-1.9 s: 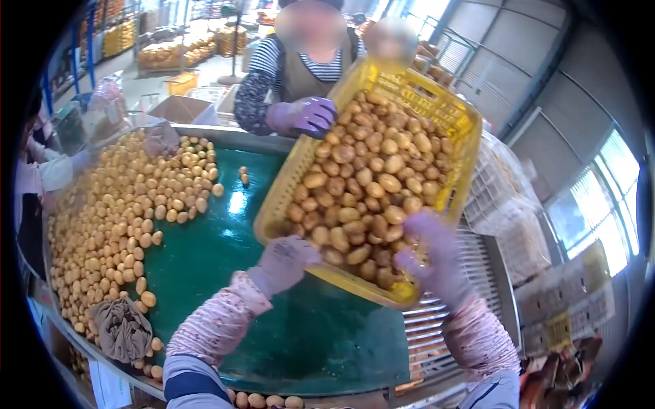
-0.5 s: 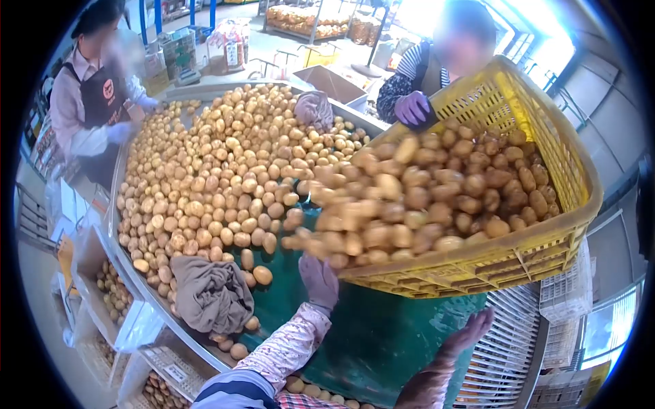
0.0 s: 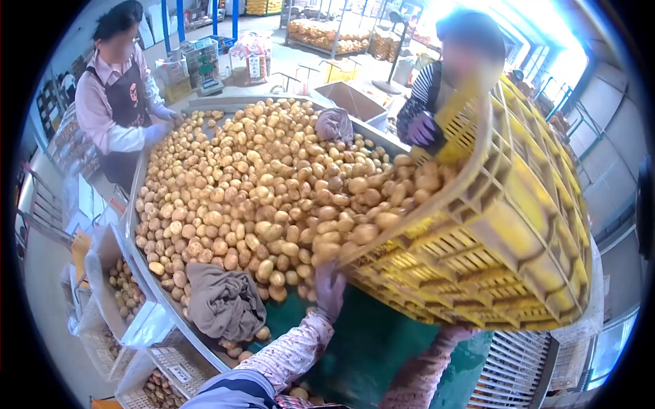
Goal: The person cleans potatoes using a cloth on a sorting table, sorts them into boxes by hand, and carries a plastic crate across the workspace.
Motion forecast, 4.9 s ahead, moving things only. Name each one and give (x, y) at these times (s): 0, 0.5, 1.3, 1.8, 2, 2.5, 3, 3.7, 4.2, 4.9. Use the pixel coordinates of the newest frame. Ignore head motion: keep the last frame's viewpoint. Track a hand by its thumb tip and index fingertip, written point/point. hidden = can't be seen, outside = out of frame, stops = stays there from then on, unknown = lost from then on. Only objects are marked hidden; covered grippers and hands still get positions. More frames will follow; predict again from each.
yellow plastic crate: (481, 220) (437, 173) (338, 84) (361, 35) (371, 44) (360, 220) outside hidden hidden hidden
left hand: (341, 276)/(336, 266) (337, 266)/(344, 267) (289, 205)/(306, 197) (301, 168)/(321, 164) (301, 191)/(329, 183) (304, 405)/(321, 371) outside unknown
right hand: (465, 314)/(480, 307) (485, 325)/(519, 303) outside outside unknown

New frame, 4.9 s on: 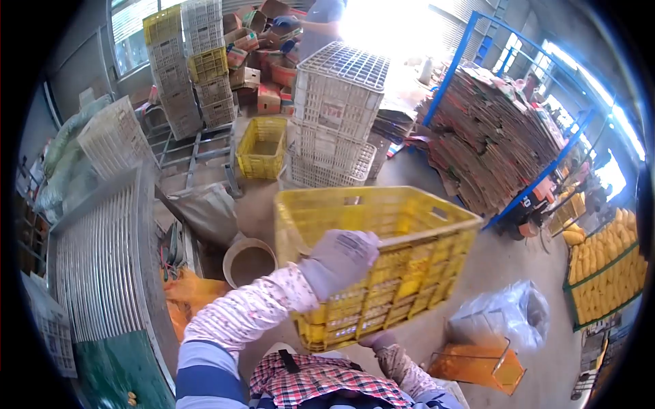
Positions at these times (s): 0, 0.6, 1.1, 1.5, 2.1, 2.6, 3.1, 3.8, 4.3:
yellow plastic crate: (374, 264) (235, 155) (236, 124) (245, 123) (236, 122) (253, 128) (258, 134) hidden hidden
left hand: (374, 257)/(365, 253) (209, 125)/(202, 127) (200, 138)/(196, 134) (219, 139)/(217, 137) (216, 134)/(215, 131) (235, 137)/(232, 136) (238, 228)/(235, 232) outside unknown
right hand: (351, 328)/(351, 316) (264, 192)/(249, 194) (272, 151)/(269, 154) (276, 129)/(280, 132) (262, 118)/(263, 122) (278, 125)/(277, 130) (246, 189)/(248, 191) outside outside

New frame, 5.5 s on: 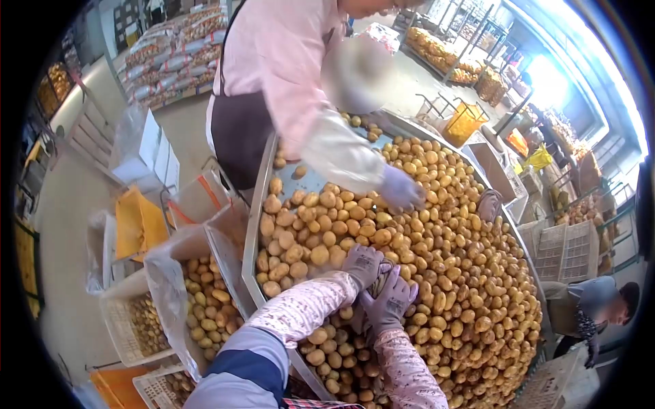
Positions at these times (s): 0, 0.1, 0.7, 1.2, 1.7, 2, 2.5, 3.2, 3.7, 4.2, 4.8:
grey-brown cloth: (377, 286) (375, 272) (370, 250) (389, 295) (483, 302) (440, 300) (358, 270) (396, 322) (396, 279) (424, 262) (406, 222)
left hand: (387, 267)/(376, 260) (387, 253)/(374, 248) (368, 229)/(361, 232) (378, 291)/(393, 254) (490, 316)/(511, 293) (431, 306)/(450, 292) (330, 268)/(342, 256) (366, 333)/(387, 318) (396, 297)/(399, 272) (400, 241)/(409, 210) (417, 213)/(419, 192)
right hand: (362, 291)/(399, 267) (364, 276)/(397, 252) (375, 235)/(392, 233) (418, 292)/(415, 292) (545, 314)/(555, 307) (489, 297)/(511, 288) (400, 257)/(409, 256) (416, 321)/(445, 303) (408, 253)/(421, 245) (486, 252)/(488, 245) (418, 203)/(429, 189)

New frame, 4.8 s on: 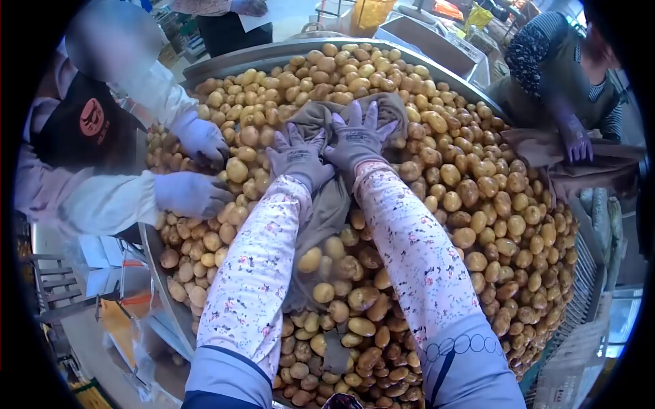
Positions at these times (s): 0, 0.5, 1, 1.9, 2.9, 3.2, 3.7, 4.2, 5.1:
grey-brown cloth: (330, 179) (338, 254) (314, 248) (299, 335) (347, 393) (340, 322) (320, 308) (322, 345) (371, 382)
left hand: (333, 164)/(322, 129) (319, 253)/(309, 221) (312, 278)/(296, 233) (288, 351)/(284, 326) (325, 402)/(324, 381) (337, 345)/(324, 303) (312, 335)/(309, 308) (319, 392)/(312, 357) (360, 373)/(360, 333)
right hand: (328, 147)/(337, 116) (362, 238)/(368, 226) (322, 268)/(322, 219) (330, 352)/(328, 318) (386, 393)/(392, 384) (353, 313)/(345, 281) (347, 325)/(338, 300) (366, 375)/(362, 352) (462, 408)/(449, 388)

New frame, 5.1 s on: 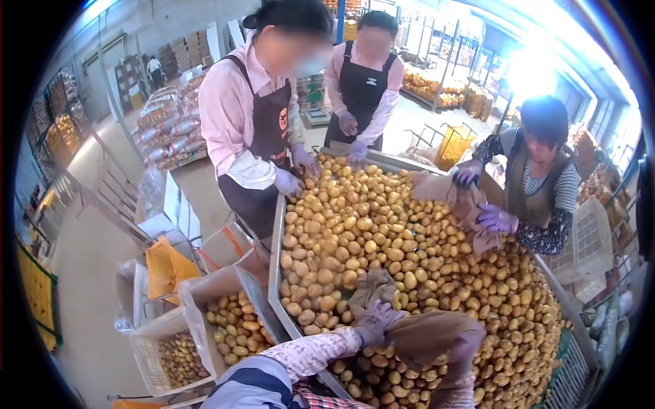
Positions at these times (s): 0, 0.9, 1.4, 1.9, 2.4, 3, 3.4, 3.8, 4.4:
grey-brown cloth: (409, 327) (405, 285) (411, 297) (376, 318) (385, 303) (359, 260) (362, 278) (367, 308) (356, 315)
left hand: (394, 342)/(406, 310) (382, 296)/(393, 282) (380, 281)/(390, 271) (351, 349)/(351, 317) (364, 324)/(367, 302) (351, 248)/(340, 228) (348, 269)/(345, 253) (327, 322)/(341, 300) (328, 321)/(340, 298)
right hand: (463, 324)/(455, 317) (398, 293)/(418, 278) (443, 298)/(447, 286) (384, 323)/(397, 302) (395, 302)/(399, 288) (378, 229)/(384, 210) (370, 256)/(376, 244) (375, 323)/(374, 315) (345, 233)/(345, 227)

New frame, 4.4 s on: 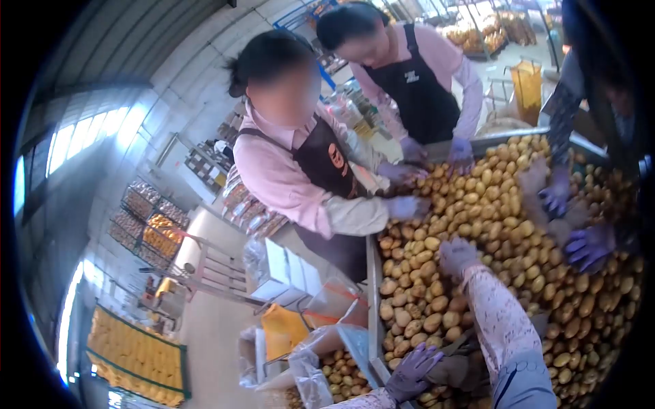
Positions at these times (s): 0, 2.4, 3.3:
grey-brown cloth: (461, 366) (489, 387) (505, 349)
left hand: (428, 377)/(440, 350) outside (506, 352)/(502, 317)
right hand: (445, 262)/(444, 254) outside/(526, 400) (525, 300)/(531, 293)

